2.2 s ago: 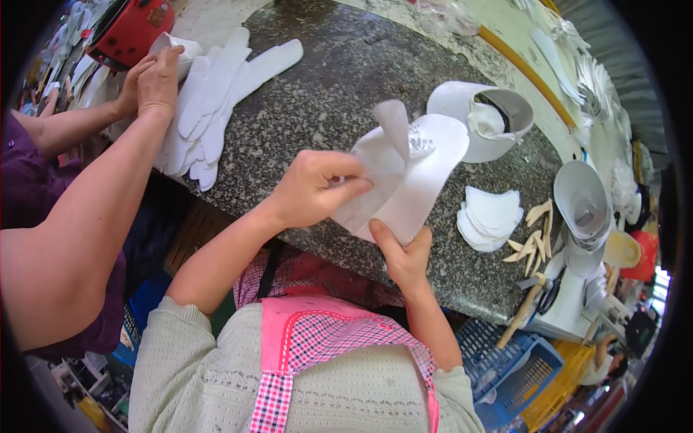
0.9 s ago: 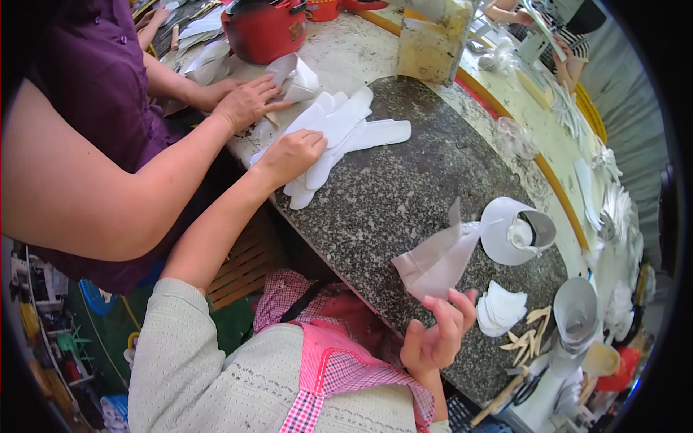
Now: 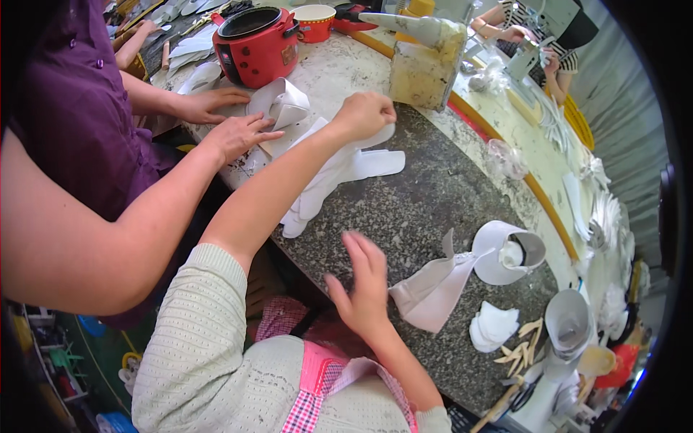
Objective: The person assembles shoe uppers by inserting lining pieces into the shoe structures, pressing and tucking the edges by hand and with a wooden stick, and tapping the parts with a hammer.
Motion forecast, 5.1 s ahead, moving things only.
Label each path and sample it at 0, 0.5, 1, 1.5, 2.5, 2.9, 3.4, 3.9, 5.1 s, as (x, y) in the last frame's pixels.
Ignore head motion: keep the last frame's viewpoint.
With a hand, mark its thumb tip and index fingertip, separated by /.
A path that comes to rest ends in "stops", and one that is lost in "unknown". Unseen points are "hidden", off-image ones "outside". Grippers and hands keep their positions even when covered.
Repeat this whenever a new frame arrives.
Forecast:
white shoe upper with rhinestone bow: (435, 288) (435, 288) (435, 288) (435, 288) (435, 288) (435, 288) (435, 288) (446, 277) (404, 277)
white oblong lining strip: (374, 135) outside (247, 27) (259, 12) outside (562, 261) (518, 298) (515, 329) (433, 296)
left hand: (390, 119)/(387, 117) outside (241, 18)/(240, 20) (248, 39)/(242, 33) outside (548, 258)/(550, 253) (492, 325)/(494, 321) (422, 303)/(425, 276) (389, 287)/(400, 284)
right hand: (330, 275)/(347, 235) (298, 263)/(306, 224) (306, 270)/(308, 237) (308, 268)/(305, 244) (435, 311)/(456, 297) (528, 296)/(557, 282) (505, 304)/(527, 296) (501, 329)/(507, 318) (416, 305)/(423, 298)

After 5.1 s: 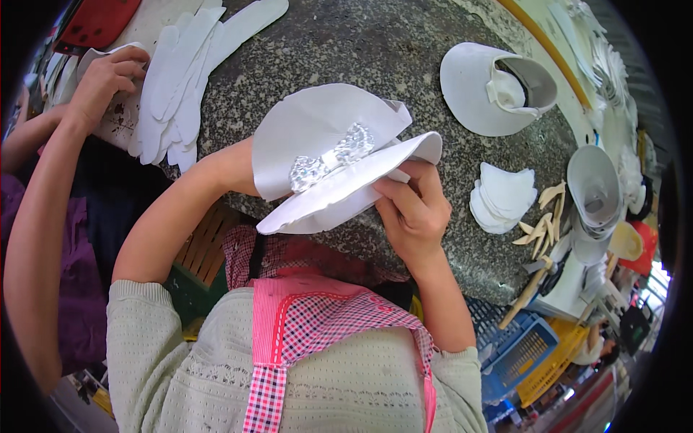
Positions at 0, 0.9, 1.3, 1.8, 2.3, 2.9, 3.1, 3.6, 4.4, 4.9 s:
white shoe upper with rhinestone bow: (336, 160) (384, 166) (389, 133) (409, 127) (394, 122) (415, 133) (416, 143) (416, 164) (400, 167) (356, 131)
white oblong lining strip: (396, 175) (385, 185) (379, 190) (396, 165) (379, 175) (388, 179) (385, 182) (374, 197) (364, 190) (356, 184)
left hand: (322, 181)/(342, 169) (317, 191)/(346, 168) (328, 180)/(365, 143) (347, 183)/(377, 150) (341, 189)/(375, 152) (350, 180)/(366, 154) (347, 186)/(363, 163) (334, 189)/(370, 160) (326, 179)/(355, 165) (321, 225)/(324, 216)
right hand: (377, 192)/(382, 180) (366, 191)/(366, 172) (384, 189)/(399, 169) (413, 158)/(424, 143) (392, 155)/(391, 146) (409, 166)/(413, 162) (406, 165)/(407, 157) (400, 198)/(400, 174) (384, 201)/(371, 175) (370, 196)/(362, 166)

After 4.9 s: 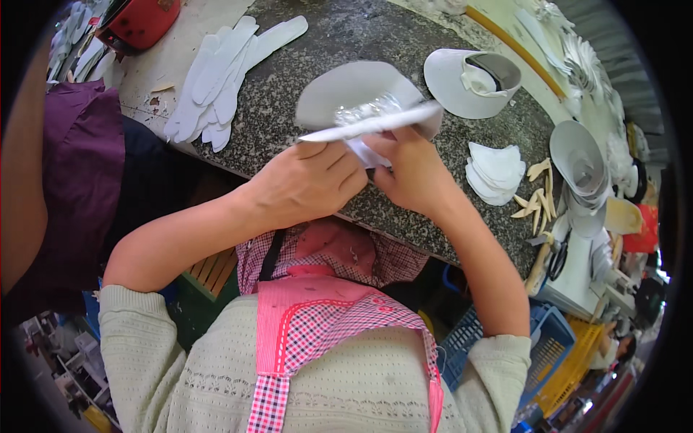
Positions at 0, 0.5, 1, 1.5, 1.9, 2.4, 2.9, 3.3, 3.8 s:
white shoe upper with rhinestone bow: (366, 110) (334, 130) (341, 120) (341, 126) (358, 128) (354, 145) (328, 148) (329, 135) (370, 163)
white oblong lining strip: (368, 153) (349, 158) (348, 149) (357, 146) (362, 156) (352, 172) (338, 173) (345, 162) hidden
left hand: (340, 183)/(343, 173) (327, 188)/(332, 162) (328, 179)/(337, 157) (336, 179)/(348, 153) (335, 199)/(342, 177) (328, 199)/(337, 176) (316, 208)/(331, 188) (305, 191)/(325, 179) (337, 151)/(335, 106)
right hand: (380, 169)/(372, 144) (362, 147)/(374, 148) (361, 141)/(371, 138) (367, 145)/(375, 137) (374, 160)/(376, 150) (374, 180)/(364, 165) (371, 191)/(361, 161) (388, 177)/(378, 166) (421, 200)/(402, 165)

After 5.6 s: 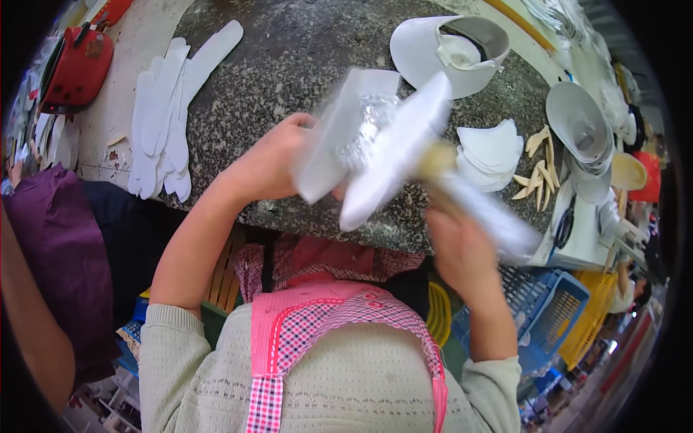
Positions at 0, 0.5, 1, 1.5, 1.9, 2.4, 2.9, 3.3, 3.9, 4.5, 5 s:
white shoe upper with rhinestone bow: (370, 143) (345, 105) (374, 52) (396, 100) (331, 124) (334, 129) (327, 128) (324, 128) (339, 131) (329, 143) (331, 139)
wooden-handled hammer: (442, 179) (557, 230) (549, 237) stops
small wooden stick: hidden hidden hidden hidden hidden hidden hidden (520, 182) (386, 173) (367, 153) (354, 141)
left hand: (326, 179)/(339, 162) (336, 92)/(353, 93) (391, 128)/(371, 110) (348, 153)/(358, 143) (309, 166)/(319, 152) (310, 175)/(325, 143) (309, 170)/(314, 158) (307, 173)/(313, 157) (318, 166)/(332, 129) (305, 170)/(320, 145) (303, 170)/(318, 144)
right hand: (416, 212)/(422, 192) (551, 236)/(556, 239) (532, 199)/(546, 188) (540, 146)/(547, 134) (541, 136)/(543, 129) (531, 157)/(534, 151) (552, 165)/(556, 162) (532, 186)/(537, 183) (429, 161)/(427, 153) (370, 141)/(365, 131) (370, 135)/(366, 125)

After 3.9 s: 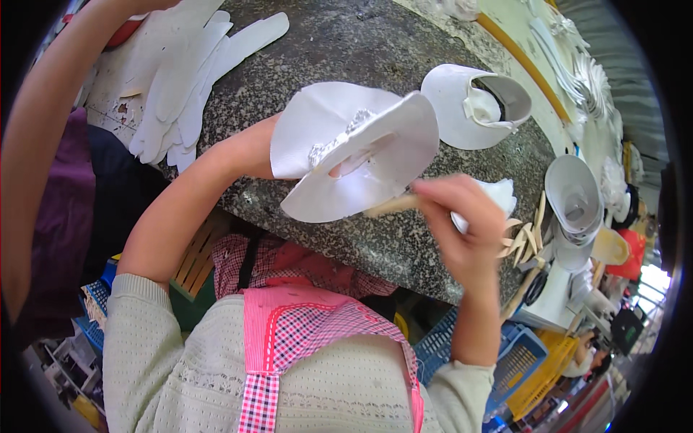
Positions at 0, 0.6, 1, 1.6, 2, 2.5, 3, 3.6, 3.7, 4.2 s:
white shoe upper with rhinestone bow: (355, 152) (343, 161) (346, 158) (347, 155) (359, 156) (399, 177) (397, 118) (396, 121) (393, 115) (420, 227)
small wooden stick: (392, 205) (377, 180) (367, 165) hidden hidden hidden (380, 149) (381, 146) (381, 145) hidden
left hand: (326, 179)/(348, 148) (312, 180)/(334, 159) (310, 179)/(332, 158) (314, 184)/(347, 153) (311, 190)/(350, 167) (324, 173)/(351, 163) (347, 168)/(360, 148) (341, 164)/(347, 153) (340, 162)/(352, 147) (437, 206)/(438, 169)
right hand: (434, 204)/(435, 197) (382, 169)/(381, 158) (384, 163)/(383, 154) (380, 159)/(381, 151) (379, 161)/(385, 149) (387, 173)/(395, 163) (398, 151)/(396, 139) (399, 153)/(400, 141) (395, 171)/(402, 150) (469, 255)/(445, 183)

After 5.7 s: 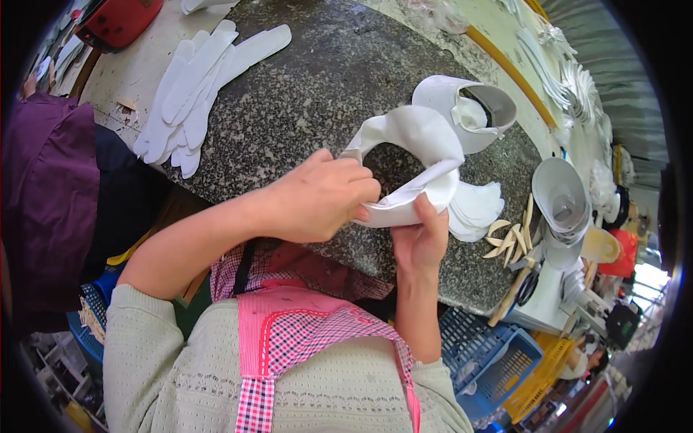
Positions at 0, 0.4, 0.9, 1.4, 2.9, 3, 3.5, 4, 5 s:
white shoe upper with rhinestone bow: (406, 168) (393, 172) (394, 178) (415, 189) (395, 189) (394, 180) (406, 180) (406, 177) (410, 173)
left hand: (358, 217)/(361, 202) (379, 200)/(377, 186) (361, 200)/(372, 177) (368, 231)/(368, 207) (362, 233)/(359, 216) (364, 227)/(367, 206) (373, 233)/(367, 216) (374, 194)/(364, 147) (367, 220)/(376, 204)
right hand: (417, 201)/(429, 170) (388, 220)/(409, 173) (396, 215)/(410, 171) (401, 229)/(425, 195) (428, 217)/(433, 178) (417, 214)/(426, 176) (408, 217)/(435, 187) (410, 210)/(434, 176) (446, 218)/(447, 178)

